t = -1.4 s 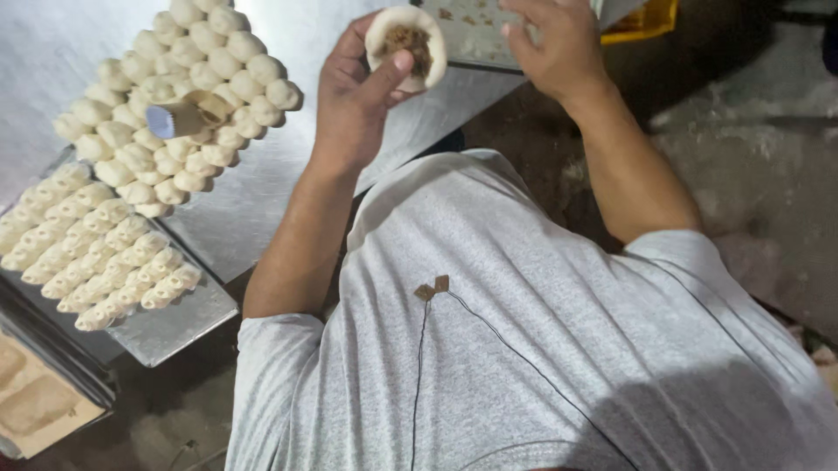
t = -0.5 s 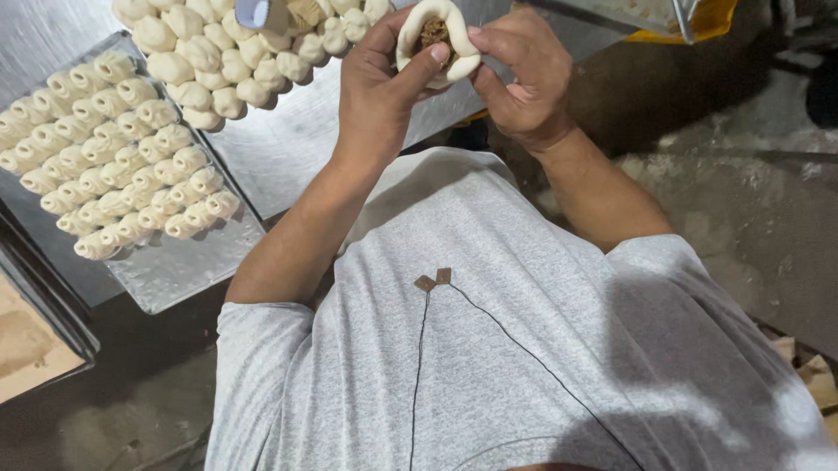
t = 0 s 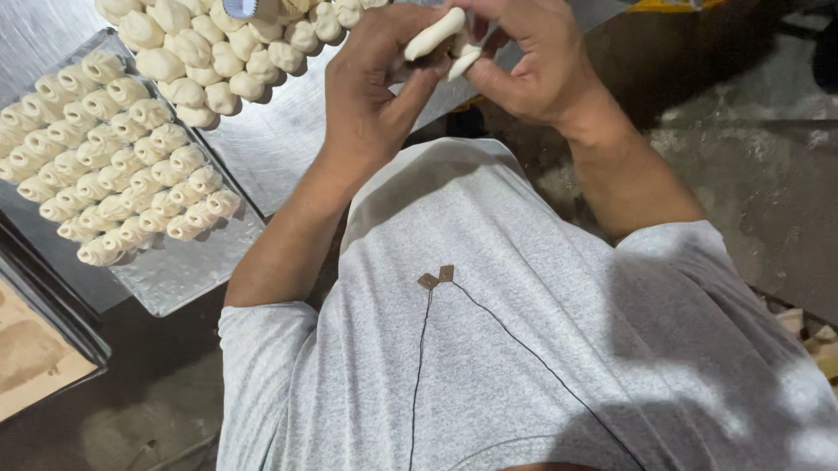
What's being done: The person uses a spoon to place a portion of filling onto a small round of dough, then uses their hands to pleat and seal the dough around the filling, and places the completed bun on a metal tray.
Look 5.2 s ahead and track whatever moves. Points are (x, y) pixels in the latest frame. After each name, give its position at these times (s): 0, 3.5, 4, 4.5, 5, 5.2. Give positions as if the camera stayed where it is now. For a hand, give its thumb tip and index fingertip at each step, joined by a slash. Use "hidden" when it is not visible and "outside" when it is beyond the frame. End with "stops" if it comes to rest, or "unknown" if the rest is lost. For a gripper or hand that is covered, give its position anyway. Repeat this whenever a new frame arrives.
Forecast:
filled white dough bun: (443, 42) (358, 49) (352, 70) (359, 88) (343, 104) (336, 118)
left hand: (438, 63)/(437, 16) (330, 43)/(330, 49) (311, 62)/(327, 59) (326, 59)/(341, 70) (342, 100)/(323, 80) (348, 97)/(324, 90)

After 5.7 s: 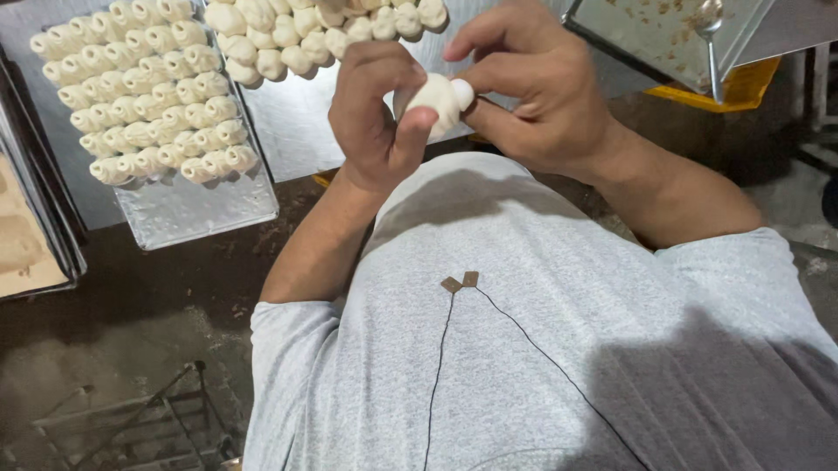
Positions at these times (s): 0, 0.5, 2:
filled white dough bun: (437, 103) (422, 100) (351, 84)
left hand: (439, 111)/(417, 69) (434, 100)/(415, 61) (373, 94)/(337, 42)
right hand: (450, 101)/(448, 88) (449, 99)/(446, 80) (385, 70)/(372, 50)

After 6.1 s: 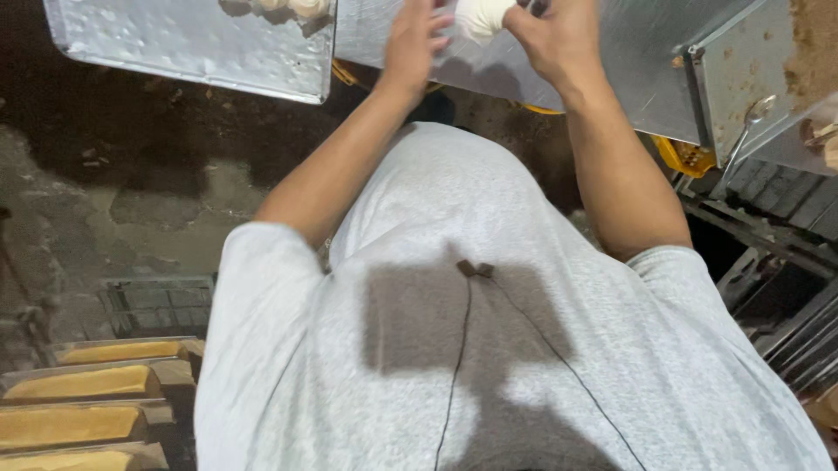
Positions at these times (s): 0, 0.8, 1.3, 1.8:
filled white dough bun: (483, 16) (424, 63) (338, 0) outside
left hand: outside (432, 86)/(423, 42) unknown
right hand: (510, 12)/(511, 1) (443, 54)/(435, 44) (521, 80)/(521, 53) (543, 152)/(554, 132)

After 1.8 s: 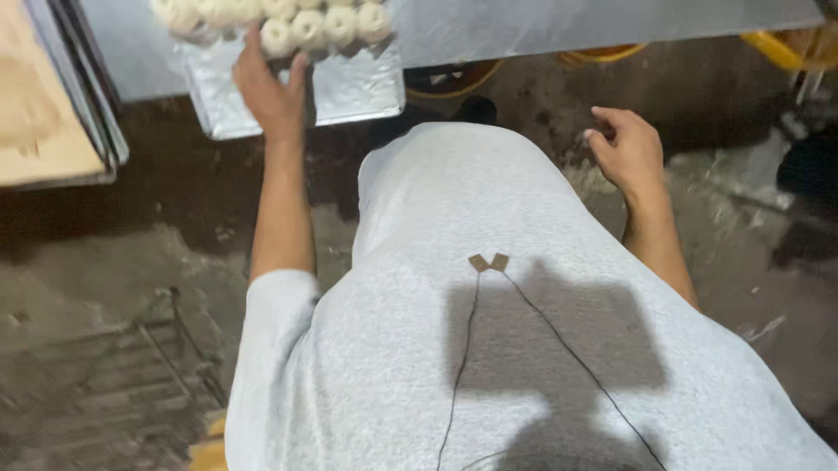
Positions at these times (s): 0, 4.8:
filled white dough bun: (276, 37) outside
left hand: (305, 59)/(254, 26) outside
right hand: (588, 133)/(596, 108) (740, 46)/(759, 32)

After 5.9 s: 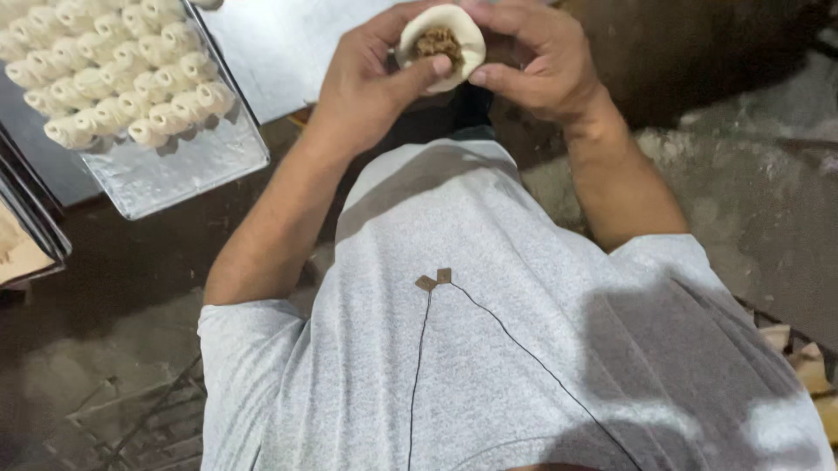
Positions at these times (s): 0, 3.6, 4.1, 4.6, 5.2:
filled white dough bun: (440, 47) hidden hidden (361, 50) (376, 62)
left hand: (453, 57)/(456, 15) (373, 37)/(365, 64) (370, 25)/(358, 43) (320, 49)/(318, 31) (335, 39)/(349, 37)

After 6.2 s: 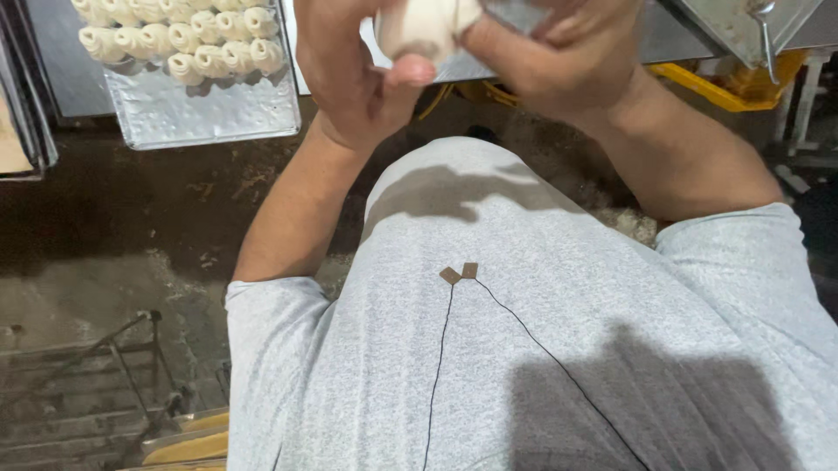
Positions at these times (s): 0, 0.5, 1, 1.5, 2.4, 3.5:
filled white dough bun: (424, 26) (414, 56) (413, 59) (422, 37) (428, 36) (625, 161)
left hand: (418, 65)/(397, 5) (439, 100)/(392, 24) (418, 103)/(382, 14) (413, 118)/(386, 2) (456, 81)/outside outside
right hand: (453, 36)/(451, 28) (443, 64)/(442, 48) (456, 64)/(449, 34) (455, 38)/(445, 9) (442, 33)/(458, 5) (637, 170)/(640, 154)

